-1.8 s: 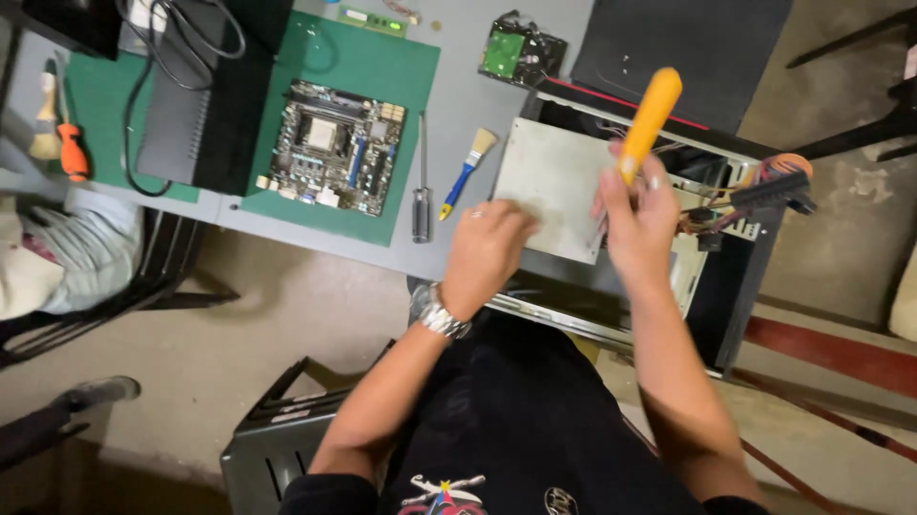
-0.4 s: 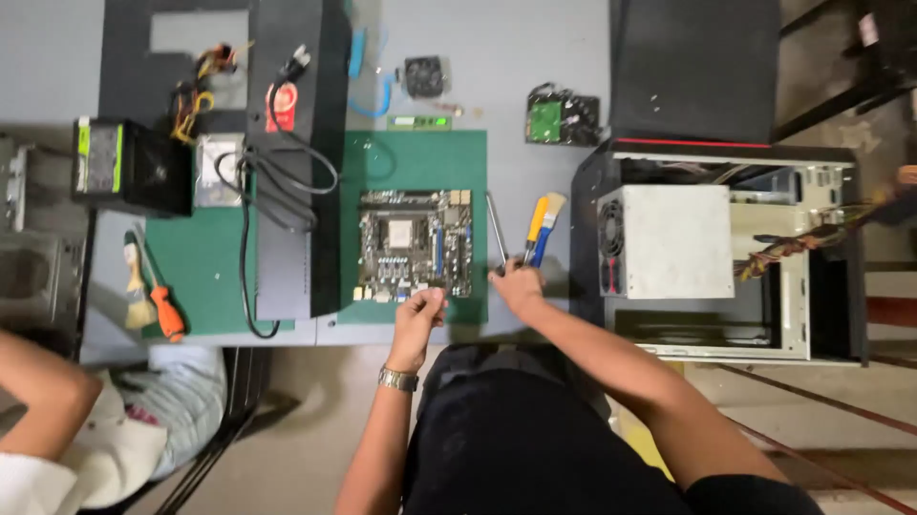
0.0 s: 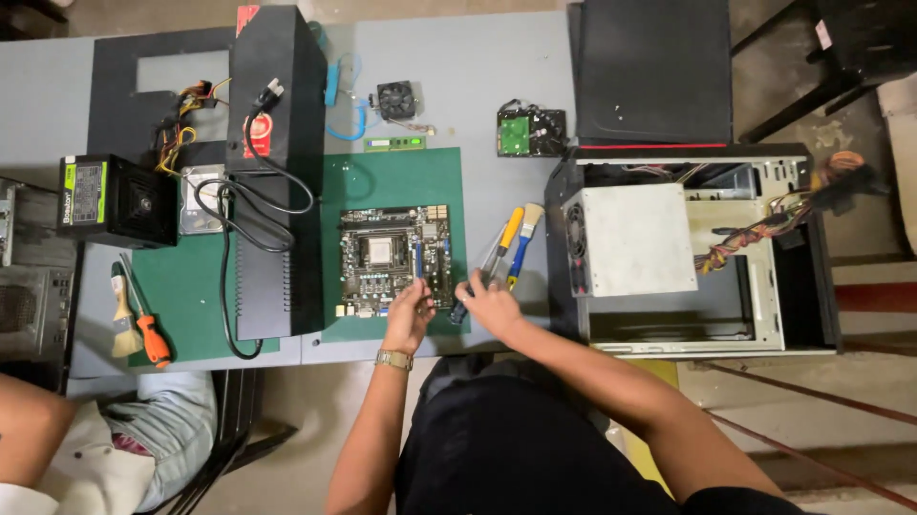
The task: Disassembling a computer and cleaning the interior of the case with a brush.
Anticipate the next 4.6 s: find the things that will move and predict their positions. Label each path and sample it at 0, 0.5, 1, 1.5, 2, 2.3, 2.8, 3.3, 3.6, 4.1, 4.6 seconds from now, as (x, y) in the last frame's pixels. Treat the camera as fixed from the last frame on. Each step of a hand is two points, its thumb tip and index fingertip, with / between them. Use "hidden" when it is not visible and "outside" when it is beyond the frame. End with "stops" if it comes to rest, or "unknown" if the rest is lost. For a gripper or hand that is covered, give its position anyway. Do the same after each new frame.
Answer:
screwdriver with clear and black handle: (474, 285) (540, 312) (769, 286) (808, 259) (816, 255) (824, 262) (827, 272) (832, 144) (754, 122) (735, 116) (684, 120)
left hand: (424, 279)/(431, 283) (468, 268)/(476, 266) (552, 257)/(558, 252) (589, 251)/(594, 243) (599, 243)/(607, 234) (612, 243)/(618, 233) (621, 246)/(625, 235) (588, 208)/(559, 185) (602, 199)/(591, 177) (600, 200)/(590, 178) (624, 171)/(611, 153)
right hand: (479, 285)/(468, 283) (548, 328)/(563, 301) (817, 309)/(812, 273) (874, 278)/(854, 246) (882, 270)/(868, 238) (878, 281)/(877, 245) (858, 291)/(844, 251) (843, 155)/(820, 131) (739, 132)/(731, 117) (715, 124)/(709, 108) (616, 134)/(673, 104)

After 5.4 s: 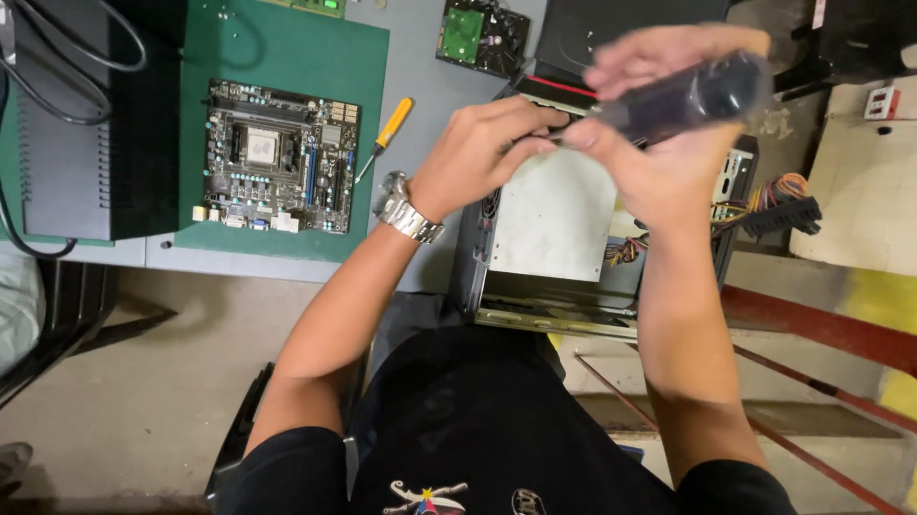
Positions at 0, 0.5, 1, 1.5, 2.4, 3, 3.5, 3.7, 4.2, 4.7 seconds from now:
screwdriver with clear and black handle: (645, 114) (628, 97) (604, 89) (595, 69) (624, 89) (591, 108) (614, 96) (624, 103) (618, 104) (622, 85)
left hand: (553, 142)/(561, 126) (551, 140)/(546, 127) (542, 139)/(557, 111) (526, 132)/(556, 99) (542, 131)/(566, 98) (528, 129)/(537, 120) (534, 181)/(512, 108) (530, 186)/(507, 126) (531, 189)/(511, 129) (532, 192)/(513, 131)
right hand: (576, 124)/(677, 57) (558, 92)/(643, 36) (560, 101)/(622, 45) (577, 100)/(615, 9) (564, 107)/(630, 23) (537, 130)/(602, 28) (583, 117)/(594, 54) (586, 116)/(606, 70) (583, 93)/(614, 62) (573, 119)/(594, 111)

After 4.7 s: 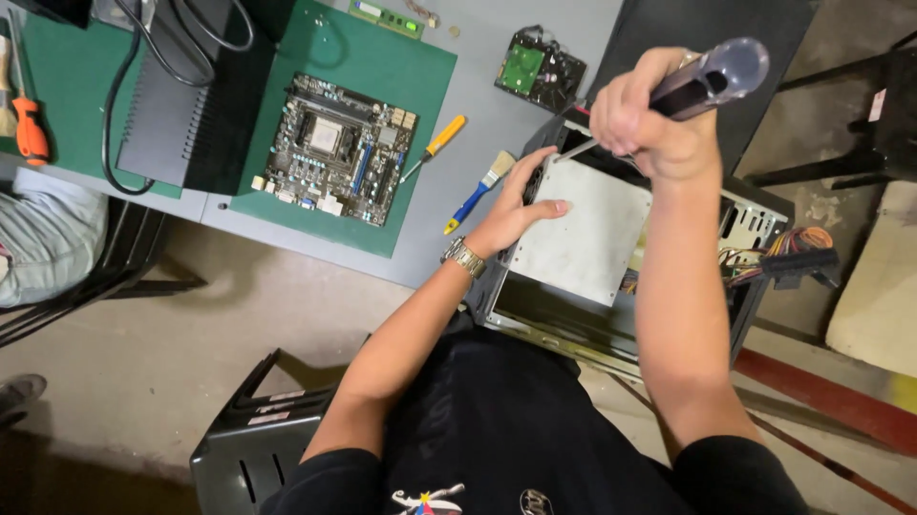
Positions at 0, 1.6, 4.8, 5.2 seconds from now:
screwdriver with clear and black handle: (662, 100) (565, 147) (465, 198) (457, 196)
grey power supply with cables: (576, 229) (598, 232) stops
left hand: (565, 206)/(557, 150) (488, 204)/(463, 152) (452, 263)/(454, 238) (522, 201)/(512, 185)
right hand: (614, 124)/(634, 121) (604, 148)/(596, 126) unknown

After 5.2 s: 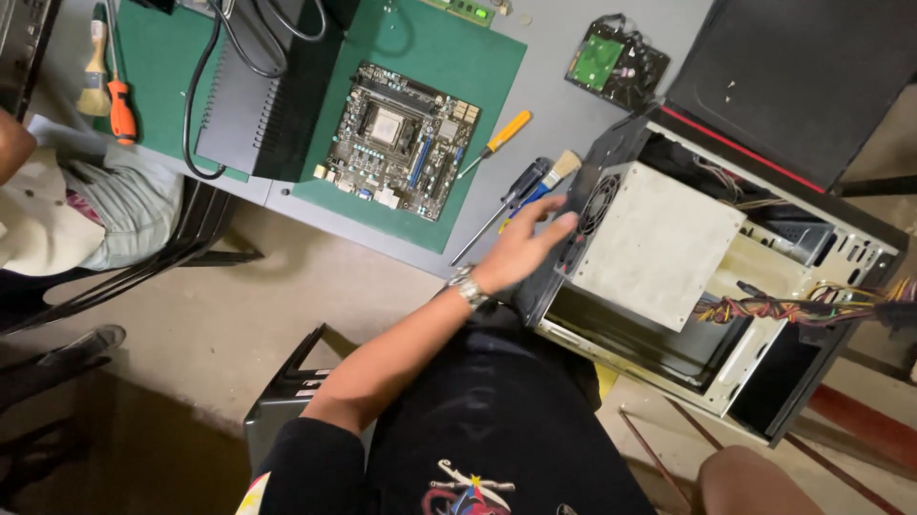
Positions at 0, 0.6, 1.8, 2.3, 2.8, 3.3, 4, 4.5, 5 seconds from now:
grey power supply with cables: (656, 243) (649, 250) (614, 259) (639, 320) (595, 292) outside outside outside hidden
left hand: (574, 221)/(564, 201) (595, 253)/(567, 218) (588, 313)/(578, 215) (583, 309)/(597, 261) (552, 274)/(565, 270) outside outside outside (524, 242)/(520, 236)
right hand: (810, 495)/outside (697, 346)/(701, 353) (664, 317)/(683, 301) (760, 340)/(710, 291) (790, 286)/(752, 236) (562, 316)/(594, 277) (533, 336)/(548, 336) (534, 341)/(541, 331) (763, 298)/(790, 277)

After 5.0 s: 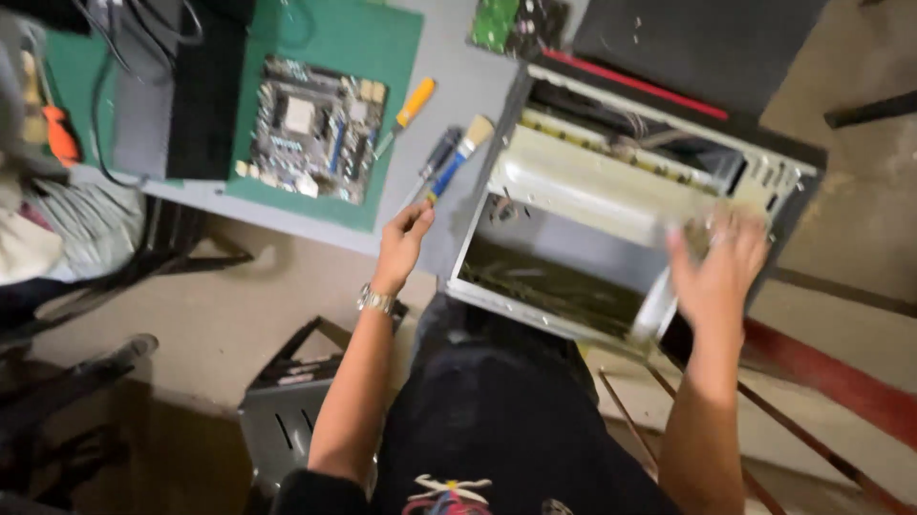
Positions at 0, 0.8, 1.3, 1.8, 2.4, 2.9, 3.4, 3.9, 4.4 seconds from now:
yellow-handled screwdriver: (405, 114) (405, 114) (405, 114) (405, 114) (405, 114) (405, 114) (405, 114) (424, 119) (404, 99)
open computer case: (630, 212) (605, 238) (595, 239) stops
left hand: (429, 210)/(432, 205) (438, 258)/(442, 239) (360, 213)/(356, 237) (359, 177)/(341, 167) (358, 174)/(344, 171) (404, 223)/(396, 211) (411, 188)/(394, 164) (422, 215)/(411, 182) (426, 193)/(419, 173)
right hand: (666, 237)/(697, 213) (720, 228)/(761, 217) (361, 241)/(358, 243) (362, 280)/(378, 261) (367, 278)/(390, 277) (305, 310)/(319, 310) (357, 283)/(361, 273) (366, 290)/(368, 281) (420, 284)/(417, 282)

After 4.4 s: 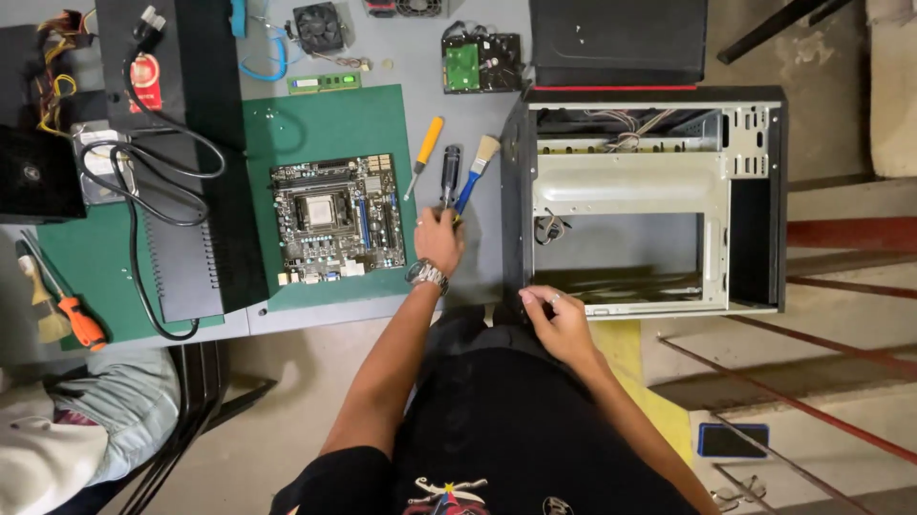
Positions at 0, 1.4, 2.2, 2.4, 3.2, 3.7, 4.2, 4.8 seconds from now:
brush with blue and yellow handle: (474, 175) (633, 152) (583, 108) (570, 188) (681, 302) (801, 312) (837, 312) (764, 326)
open computer case: (648, 200) (659, 205) (659, 198) (657, 191) (655, 201) (636, 211) stops
left hand: (461, 229)/(450, 213) (516, 243)/(512, 224) (518, 268)/(511, 247) (506, 272)/(512, 249) (530, 271)/(515, 250) (520, 271)/(507, 252) stops
right hand: (522, 297)/(517, 297) (625, 142)/(614, 151) (569, 103)/(568, 120) (548, 183)/(556, 198) (658, 301)/(679, 317) (783, 298)/(785, 303) (798, 304)/(797, 305) (722, 331)/(731, 337)

